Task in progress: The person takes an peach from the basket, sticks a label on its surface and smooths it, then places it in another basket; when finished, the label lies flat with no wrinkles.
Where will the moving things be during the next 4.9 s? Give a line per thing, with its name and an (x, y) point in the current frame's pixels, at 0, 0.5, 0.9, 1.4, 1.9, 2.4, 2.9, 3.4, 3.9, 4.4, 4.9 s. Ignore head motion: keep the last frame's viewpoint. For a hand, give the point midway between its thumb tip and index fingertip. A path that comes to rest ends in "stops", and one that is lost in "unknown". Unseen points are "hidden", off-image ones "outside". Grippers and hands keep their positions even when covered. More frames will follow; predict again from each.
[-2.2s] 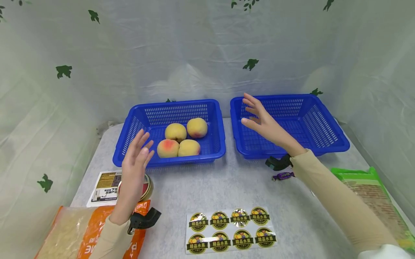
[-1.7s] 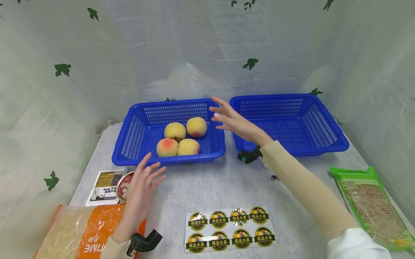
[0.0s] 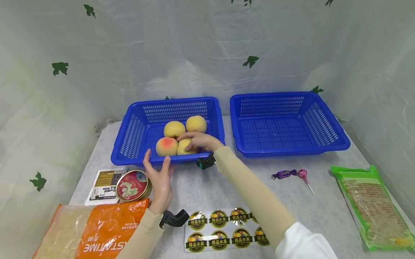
yellow peach: (187, 147) (188, 139) (192, 132) (199, 142) (201, 169) (204, 186) (203, 184) (210, 183) stops
left hand: (152, 153) (152, 154) (153, 154) (153, 154) (153, 154) (153, 155) (153, 155) (153, 155) (153, 155) (163, 165) (184, 223)
right hand: (175, 144) (178, 131) (182, 123) (190, 130) (191, 159) (191, 180) (191, 177) (199, 176) (201, 177) (203, 177) (197, 195)

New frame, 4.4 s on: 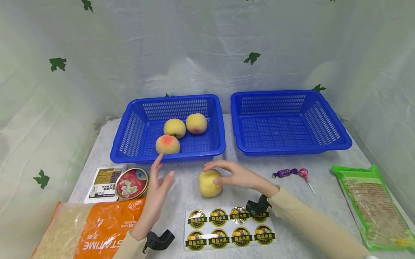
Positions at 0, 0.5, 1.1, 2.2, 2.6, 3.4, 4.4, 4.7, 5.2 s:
round black and gold label: (197, 219) (197, 219) (197, 219) (197, 222) (198, 222) (204, 206) (210, 181) (210, 183) (209, 180)
left hand: (163, 163) (184, 221) (184, 240) (184, 239) (184, 239) (184, 238) (198, 188) (201, 182) (202, 180)
right hand: (203, 176) (197, 194) (194, 216) (193, 219) (192, 220) (198, 198) (204, 173) (204, 173) (207, 177)

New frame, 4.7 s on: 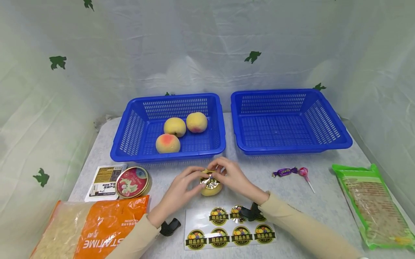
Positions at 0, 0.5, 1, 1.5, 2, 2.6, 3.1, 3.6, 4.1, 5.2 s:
yellow peach: (211, 183) (210, 182) (211, 182) (211, 182) (210, 182) (210, 182) (210, 182) (211, 182) (210, 182) (253, 159)
round black and gold label: (210, 182) (209, 179) (211, 180) (211, 180) (211, 180) (210, 180) (210, 180) (212, 181) (210, 180) (257, 154)
left hand: (202, 180) (202, 179) (200, 178) (199, 176) (199, 176) (201, 178) (203, 181) (201, 181) (198, 179) (229, 160)
right hand: (204, 172) (207, 176) (210, 174) (210, 173) (208, 176) (209, 178) (210, 175) (212, 175) (207, 180) (253, 155)

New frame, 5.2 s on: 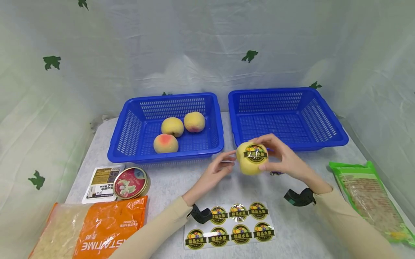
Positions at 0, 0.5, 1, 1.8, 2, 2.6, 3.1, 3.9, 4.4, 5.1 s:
yellow peach: (252, 158) (275, 128) (265, 124) (254, 133) (252, 135) stops
round black and gold label: (255, 153) (280, 122) (268, 119) (254, 130) (251, 133) (252, 137) stops
left hand: (227, 159) (240, 147) (242, 143) (242, 145) (242, 145) (242, 145) (243, 145) (233, 157) (201, 163) (152, 150)
right hand: (251, 154) (276, 124) (264, 120) (247, 130) (245, 132) (247, 137) (252, 122) (248, 137) (230, 161) (191, 155)

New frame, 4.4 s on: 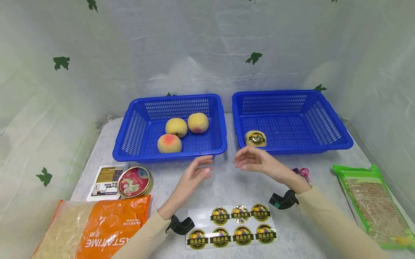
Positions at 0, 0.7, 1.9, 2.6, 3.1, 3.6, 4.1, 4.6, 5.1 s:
yellow peach with red blush: (169, 144) (169, 144) (168, 144) (170, 142) (176, 131) (198, 125) (209, 134) (216, 158) (222, 179)
left hand: (204, 163) (156, 150) stops
right hand: (233, 162) (194, 154) (160, 141) (161, 138) (169, 126) (192, 118) (206, 125) (214, 149) (219, 176)

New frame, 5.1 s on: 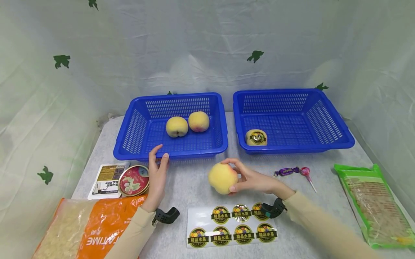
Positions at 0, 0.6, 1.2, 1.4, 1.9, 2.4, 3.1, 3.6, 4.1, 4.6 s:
left hand: (158, 150) (158, 150) (158, 149) (158, 149) (177, 161) (199, 207) (202, 229) (202, 230) unknown
right hand: (220, 175) (214, 176) (222, 172) (222, 172) (227, 170) (225, 181) (217, 207) (215, 210) stops

